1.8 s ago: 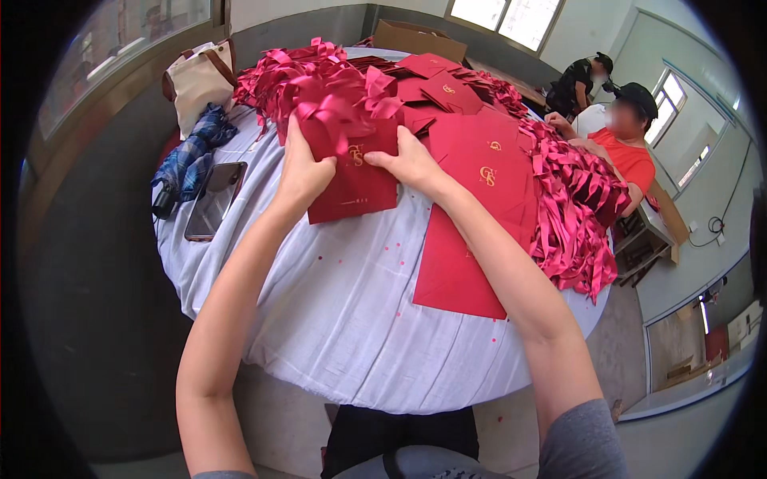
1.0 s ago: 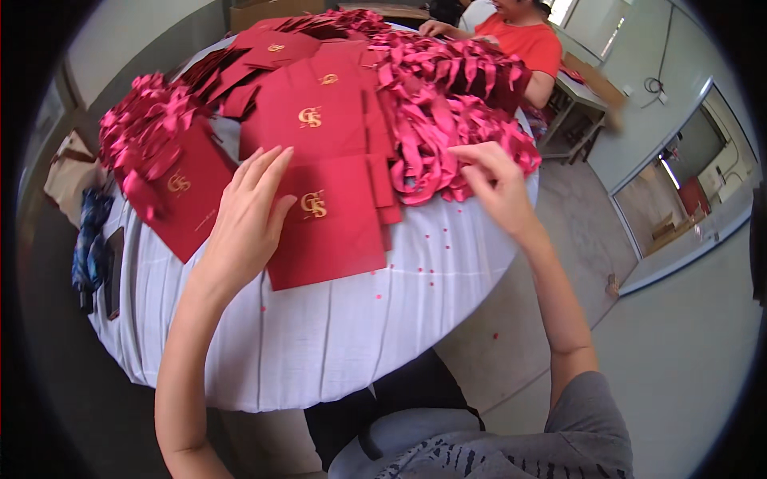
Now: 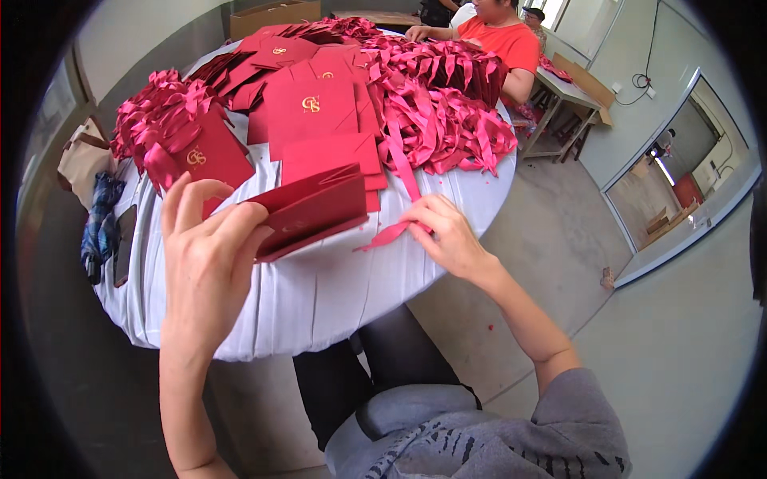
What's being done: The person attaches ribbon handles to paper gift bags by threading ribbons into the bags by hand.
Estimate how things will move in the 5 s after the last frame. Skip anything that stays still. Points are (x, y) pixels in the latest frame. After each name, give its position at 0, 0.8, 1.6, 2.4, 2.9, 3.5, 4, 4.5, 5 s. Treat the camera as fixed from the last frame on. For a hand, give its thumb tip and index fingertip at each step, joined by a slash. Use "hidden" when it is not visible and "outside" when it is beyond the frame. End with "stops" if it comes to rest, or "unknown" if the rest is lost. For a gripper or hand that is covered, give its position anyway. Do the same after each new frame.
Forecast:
red paper gift bag with gold logo: (306, 216) (297, 224) (305, 230) (328, 201) (347, 197) (339, 213) (341, 212) (360, 185) (344, 211)
pink satin ribbon: (407, 198) (381, 193) (329, 210) (365, 206) (380, 220) (363, 211) (366, 208) (378, 237) (371, 218)
left hand: (255, 224)/(254, 213) (246, 217)/(253, 198) (265, 229)/(279, 199) (302, 205)/(303, 182) (305, 216)/(322, 177) (297, 216)/(305, 186) (308, 214)/(313, 188) (330, 224)/(345, 195) (320, 224)/(337, 193)
right hand: (413, 229)/(406, 214) (381, 212)/(382, 205) (304, 209)/(312, 198) (327, 206)/(335, 195) (343, 218)/(352, 209) (331, 207)/(340, 199) (334, 208)/(344, 201) (347, 220)/(363, 216) (347, 219)/(360, 192)

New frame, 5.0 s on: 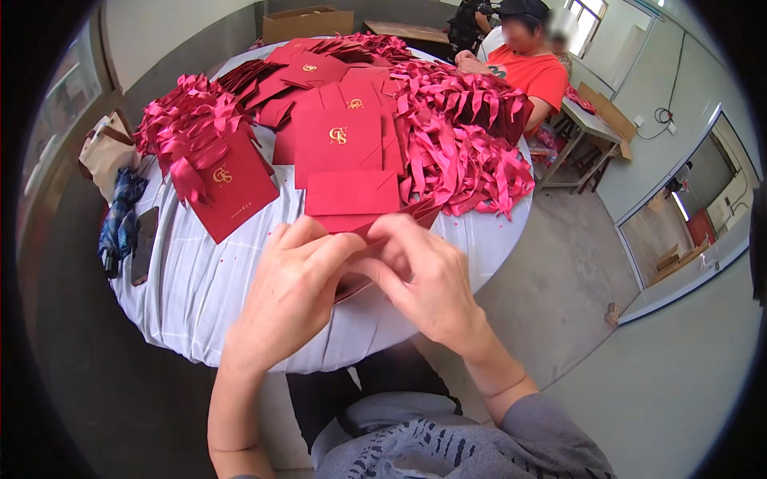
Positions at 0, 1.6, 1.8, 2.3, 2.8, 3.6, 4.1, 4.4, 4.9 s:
red paper gift bag with gold logo: (366, 257) (378, 245) (372, 241) (358, 238) (351, 224) (344, 228) (351, 224) (350, 235) (347, 239)
pink satin ribbon: (389, 266) (350, 254) (341, 251) (337, 249) (328, 235) (357, 256) (386, 244) (358, 262) (355, 260)
left hand: (343, 267)/(361, 244) (349, 266)/(344, 256) (347, 267)/(344, 256) (329, 253)/(323, 239) (317, 234)/(308, 222) (306, 230)/(299, 228) (341, 219)/(345, 202) (330, 206)/(332, 194) (336, 210)/(340, 202)
right hand: (367, 264)/(381, 241) (277, 151)/(286, 164) (268, 144)/(274, 157) (301, 135)/(308, 126) (342, 247)/(353, 221) (430, 290)/(422, 289) (488, 249)/(490, 239) (442, 232)/(430, 219) (371, 224)/(373, 228)

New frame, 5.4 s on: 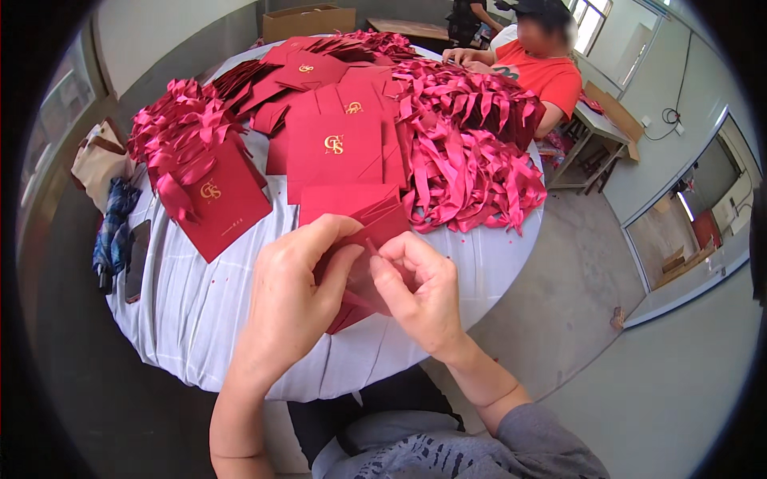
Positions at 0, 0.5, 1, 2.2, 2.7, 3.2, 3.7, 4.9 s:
red paper gift bag with gold logo: (357, 266) (374, 264) (386, 264) (379, 276) (381, 273) (388, 270) (388, 273) (351, 322)
pink satin ribbon: (369, 299) (395, 318) (404, 319) (416, 277) (392, 256) (384, 220) (390, 220) (341, 282)
left hand: (349, 250)/(350, 233) (366, 264)/(377, 244) (373, 263)/(386, 245) (372, 259)/(374, 240) (369, 256)/(370, 245) (380, 268)/(373, 254) (382, 262)/(377, 258) (311, 261)/(301, 268)
right hand: (373, 262)/(381, 268) (385, 263)/(387, 264) (396, 265)/(392, 268) (381, 236)/(400, 239) (370, 163)/(366, 179) (407, 180)/(369, 207) (383, 208)/(377, 223) (357, 252)/(368, 257)

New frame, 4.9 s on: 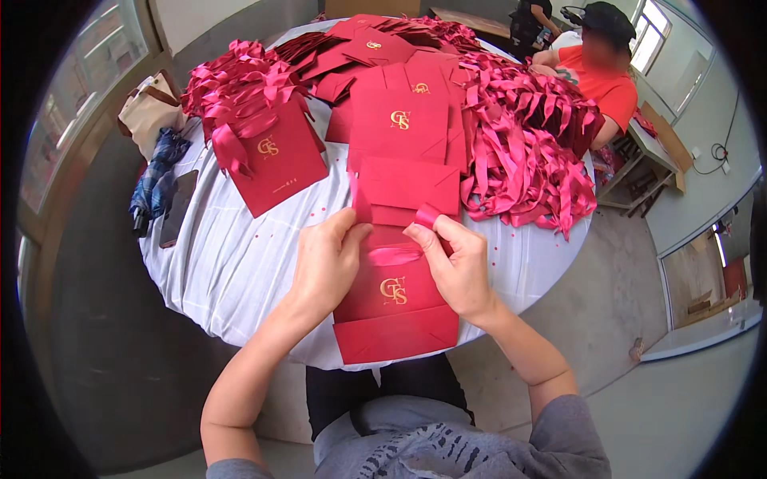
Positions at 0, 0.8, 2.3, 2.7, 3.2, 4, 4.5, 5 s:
red paper gift bag with gold logo: (393, 296) (391, 320) (397, 326) (343, 246) (374, 228) (377, 230) (381, 243) (365, 251)
pink satin ribbon: (391, 254) (383, 274) (389, 284) (411, 171) (305, 195) (327, 168) (309, 177) (312, 208)
left hand: (363, 228)/(352, 234) (357, 260)/(351, 224) (378, 385)/(416, 315) (324, 308)/(309, 271) (389, 330)/(398, 311) (295, 174)/(318, 140) (326, 223)/(335, 207) (298, 237)/(302, 230)
right hand: (412, 226)/(422, 233) (430, 236)/(441, 213) (401, 211)/(403, 196) (418, 250)/(415, 225) (413, 222)/(414, 197) (430, 228)/(408, 189) (419, 229)/(396, 203) (480, 202)/(469, 172)

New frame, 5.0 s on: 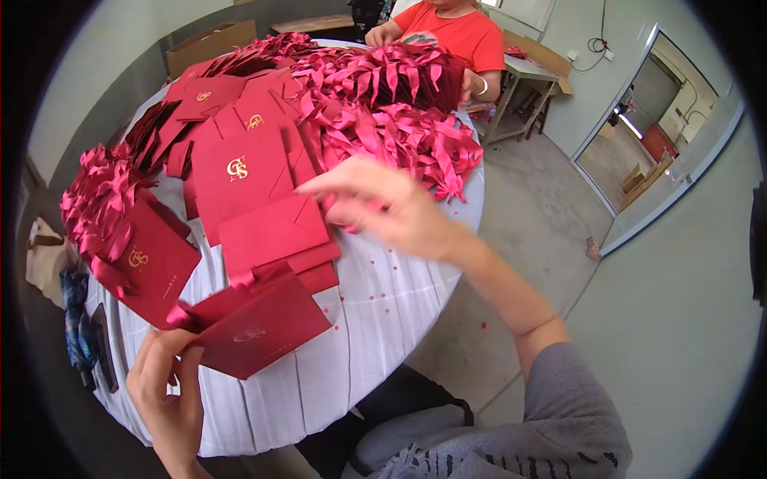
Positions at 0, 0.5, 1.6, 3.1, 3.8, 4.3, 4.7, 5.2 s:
red paper gift bag with gold logo: (254, 328) (242, 300) (259, 313) (249, 334) (269, 313) (272, 311) (260, 315) (253, 309)
pink satin ribbon: (186, 313) (176, 299) (227, 230) (188, 307) (198, 317) (199, 320) (189, 308) (185, 311)
pink satin ribbon: hidden (358, 211) (266, 297) (299, 356) (265, 334) (268, 333) (281, 333) (267, 295)
left hand: (190, 345)/(187, 340) (188, 328)/(185, 320) (201, 294)/(212, 282) (226, 336)/(211, 325) (249, 341)/(236, 316) (241, 343)/(237, 319) (229, 335)/(219, 305) (221, 336)/(216, 309)
right hand: (341, 220)/(312, 197) (371, 216)/(370, 207) (238, 289)/(240, 288) (234, 310)/(249, 300) (150, 257)/(164, 262) (139, 254)/(152, 258) (201, 243)/(216, 237) (305, 266)/(287, 254)

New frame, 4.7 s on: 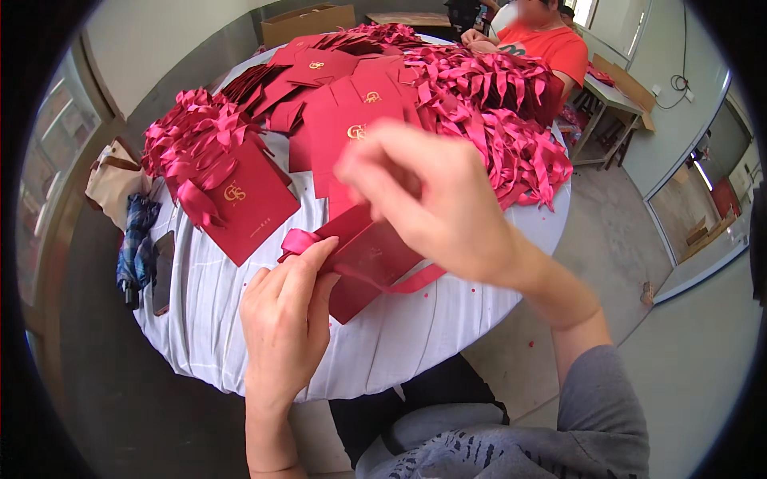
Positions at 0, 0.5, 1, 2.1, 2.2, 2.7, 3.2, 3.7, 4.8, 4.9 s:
red paper gift bag with gold logo: (366, 263) (361, 257) (375, 253) (374, 256) (374, 257) (367, 264) (391, 267) (398, 272) (411, 276) (412, 272)
pink satin ribbon: (295, 243) (290, 245) (297, 241) (375, 187) (374, 186) (374, 188) (393, 206) (316, 246) (322, 252) (323, 251)
pink satin ribbon: (381, 284) (378, 246) (416, 229) (386, 282) (386, 283) (389, 281) (429, 305) (416, 284) (399, 219) (397, 214)
left hand: (326, 277)/(330, 245) (319, 276)/(325, 248) (334, 266)/(321, 259) (345, 220)/(348, 208) (345, 220)/(348, 209) (354, 227)/(357, 213) (385, 256)/(398, 233) (391, 266)/(394, 236) (392, 276)/(398, 270) (394, 277)/(399, 270)
right hand: (344, 180)/(356, 179) (417, 229)/(410, 212) (505, 194)/(506, 166) (435, 233)/(415, 241) (429, 233)/(410, 243) (392, 236)/(391, 251) (407, 248)/(409, 263) (427, 254)/(426, 225) (383, 155)/(383, 167) (378, 135)/(381, 149)

